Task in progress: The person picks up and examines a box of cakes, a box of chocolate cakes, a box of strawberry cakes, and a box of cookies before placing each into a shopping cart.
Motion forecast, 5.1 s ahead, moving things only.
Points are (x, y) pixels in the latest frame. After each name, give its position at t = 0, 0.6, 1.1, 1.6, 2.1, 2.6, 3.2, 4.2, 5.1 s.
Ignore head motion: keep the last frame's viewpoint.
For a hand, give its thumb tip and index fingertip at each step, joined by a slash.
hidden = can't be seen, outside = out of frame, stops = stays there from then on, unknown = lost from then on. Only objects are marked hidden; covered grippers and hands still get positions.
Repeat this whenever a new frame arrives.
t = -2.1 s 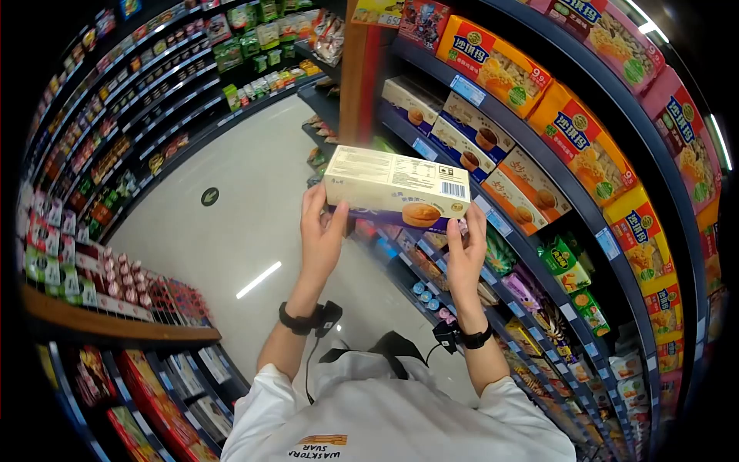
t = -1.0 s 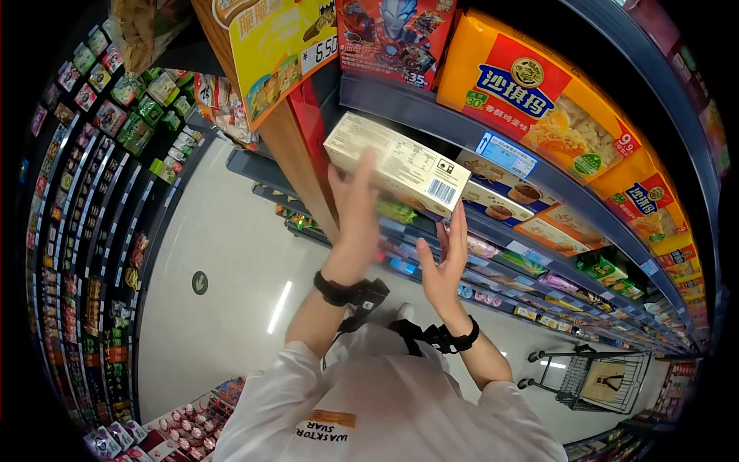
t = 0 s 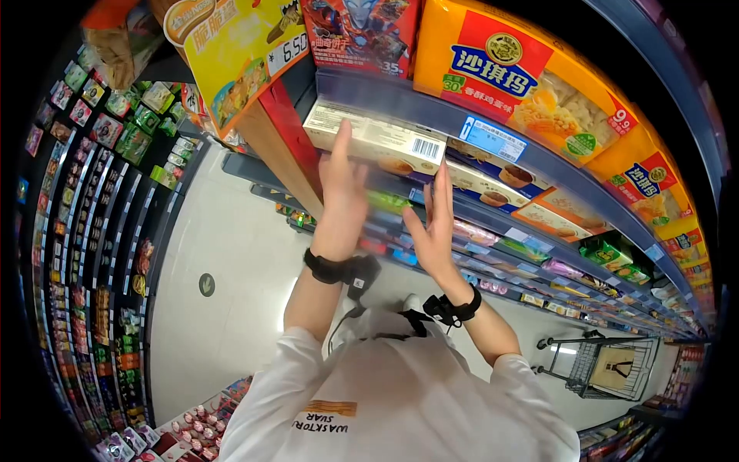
cream and purple cake box: (374, 141) (373, 138) (376, 138) (376, 137) (376, 136) (376, 134) (378, 134) (382, 126) (372, 124)
left hand: (343, 125)/(343, 129) (343, 125)/(345, 127) (346, 125)/(345, 126) (348, 120)/(346, 124) (351, 113)/(347, 121) (345, 113)/(347, 126) (430, 166)/(352, 138) (427, 157)/(355, 131) (476, 171)/(465, 141)
right hand: (407, 209)/(443, 161) (484, 185)/(499, 159) (475, 161)/(482, 148) (481, 164)/(490, 153) (483, 166)/(494, 160) (482, 168)/(495, 161) (483, 168)/(495, 163) (482, 170)/(496, 154) (532, 190)/(551, 177)

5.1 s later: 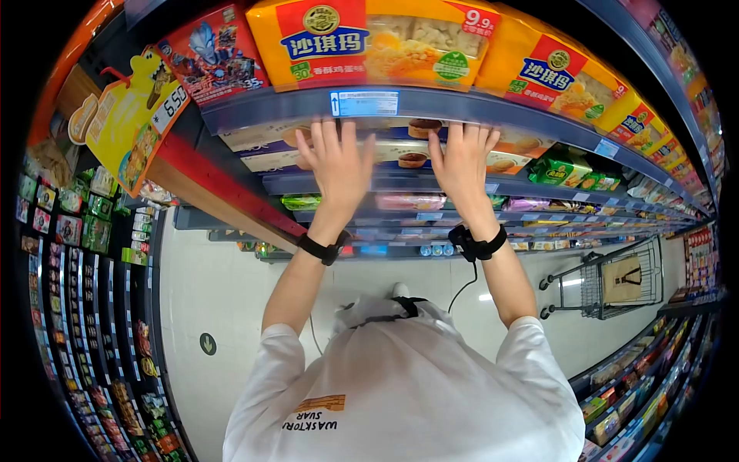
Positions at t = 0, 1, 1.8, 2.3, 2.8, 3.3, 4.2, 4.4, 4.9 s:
left hand: (371, 140)/(348, 117) (381, 129)/(356, 116) (382, 136)/(358, 119) (399, 154)/(393, 138) (454, 242)/(456, 235) (522, 342)/(526, 340) (596, 408)/(590, 415) (601, 408)/(598, 412) (624, 388)/(624, 392)
right hand: (435, 135)/(449, 115) (439, 132)/(454, 111) (433, 137)/(452, 112) (446, 156)/(458, 126) (469, 252)/(479, 224) (498, 369)/(539, 350) (578, 424)/(596, 421) (591, 417)/(605, 417) (617, 383)/(628, 388)

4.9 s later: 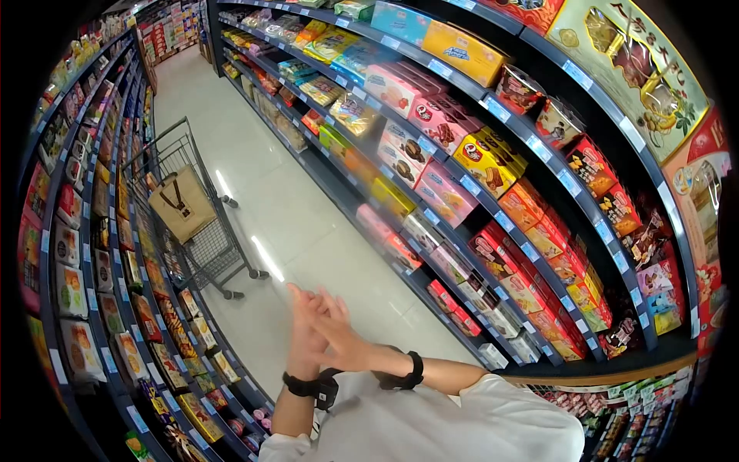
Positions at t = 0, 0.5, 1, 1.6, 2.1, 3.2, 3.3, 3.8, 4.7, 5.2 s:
yellow chocolate cake box: (485, 163) (485, 163) (485, 163) (485, 163) (485, 163) (485, 161) (486, 160) (486, 159) (437, 196) (317, 191)
left hand: (305, 298)/(311, 289) (308, 219)/(319, 228) (305, 176)/(316, 177) (358, 148)/(361, 154) (432, 180)/(434, 188) (471, 148)/(472, 135) (470, 148)/(474, 135) (468, 148)/(479, 132) (426, 159)/(424, 156) (284, 171)/(282, 166)
right hand: (310, 353)/(303, 302) (308, 267)/(315, 218) (337, 163)/(340, 148) (395, 166)/(400, 161) (474, 217)/(468, 216) (500, 169)/(512, 165) (500, 169)/(512, 163) (502, 175)/(512, 160) (469, 203)/(470, 205) (346, 177)/(351, 177)

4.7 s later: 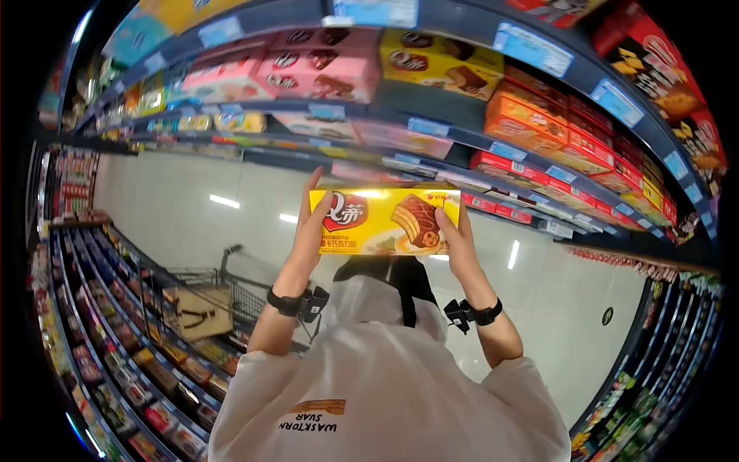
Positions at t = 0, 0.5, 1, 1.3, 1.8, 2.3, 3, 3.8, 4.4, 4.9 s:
yellow chocolate cake box: (385, 222) (273, 308) (227, 374) (223, 353) (233, 331) (260, 312) (252, 319) stops
left hand: (327, 193)/(325, 172) (224, 328)/(219, 309) (212, 400)/(211, 393) (219, 380)/(225, 375) (234, 351)/(237, 344) (254, 332)/(261, 327) (245, 328)/(249, 322) (129, 377)/(133, 370) (59, 372)/(59, 357) unknown
right hand: (438, 211)/(443, 190) (266, 301)/(272, 278) (200, 367)/(202, 357) (192, 345)/(197, 339) (208, 334)/(209, 328) (239, 320)/(238, 306) (234, 326)/(236, 320) (130, 351)/(132, 353) (40, 283)/(46, 262) unknown

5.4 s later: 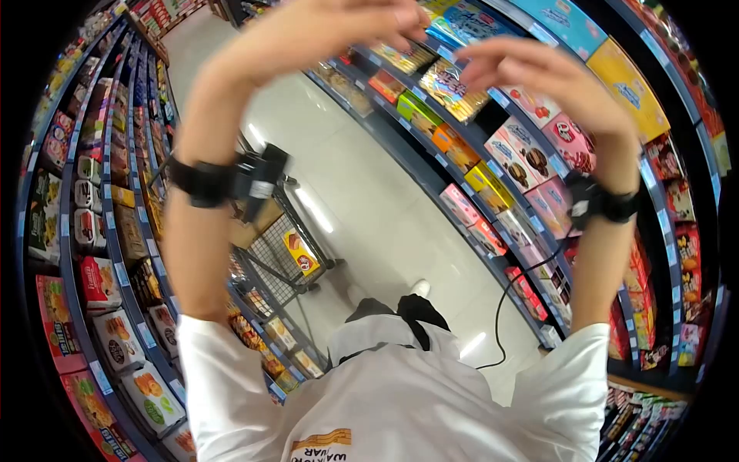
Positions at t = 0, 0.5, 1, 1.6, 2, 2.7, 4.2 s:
left hand: (416, 19)/(422, 23) (555, 184)/(550, 177) (587, 236)/(585, 230) (596, 211)/(594, 209) (612, 201)/(613, 195) (616, 186)/(621, 177) (622, 191)/(621, 181)
right hand: (505, 70)/(462, 57) (487, 274)/(476, 237) (548, 277)/(541, 253) (584, 223)/(577, 215) (620, 218)/(619, 215) (629, 213)/(634, 210) (624, 219)/(632, 216)

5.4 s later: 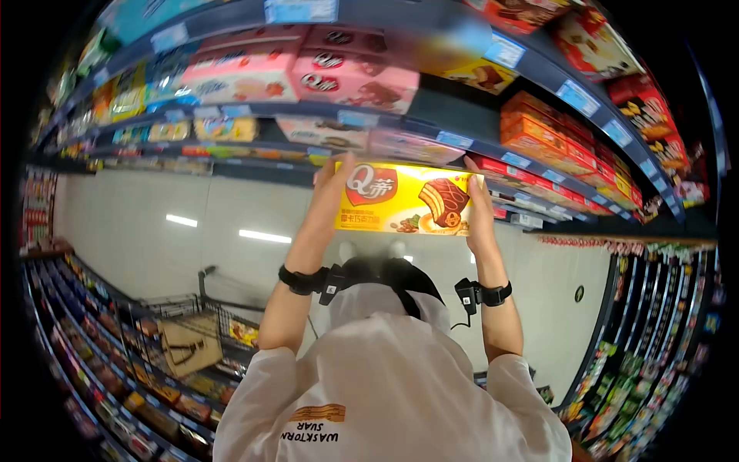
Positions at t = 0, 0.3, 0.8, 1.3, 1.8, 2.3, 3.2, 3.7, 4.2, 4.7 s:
yellow chocolate cake box: (404, 200) (365, 242) (290, 359) (250, 405) (227, 383) (248, 341) (244, 344) stops
left hand: (346, 157)/(352, 160) (299, 248)/(302, 231) (279, 403)/(271, 390) (255, 444)/(254, 434) (236, 412)/(238, 403) (251, 367)/(262, 359) (248, 366)/(252, 363) (223, 361)/(224, 357) (262, 316)/(267, 308) (355, 257)/(359, 251)
right hand: (473, 175)/(464, 160) (414, 200)/(402, 187) (268, 334)/(266, 319) (222, 399)/(222, 386) (195, 382)/(198, 375) (221, 353)/(224, 341) (217, 353)/(223, 349) (193, 358)/(195, 357) (269, 314)/(265, 310) (399, 237)/(389, 234)

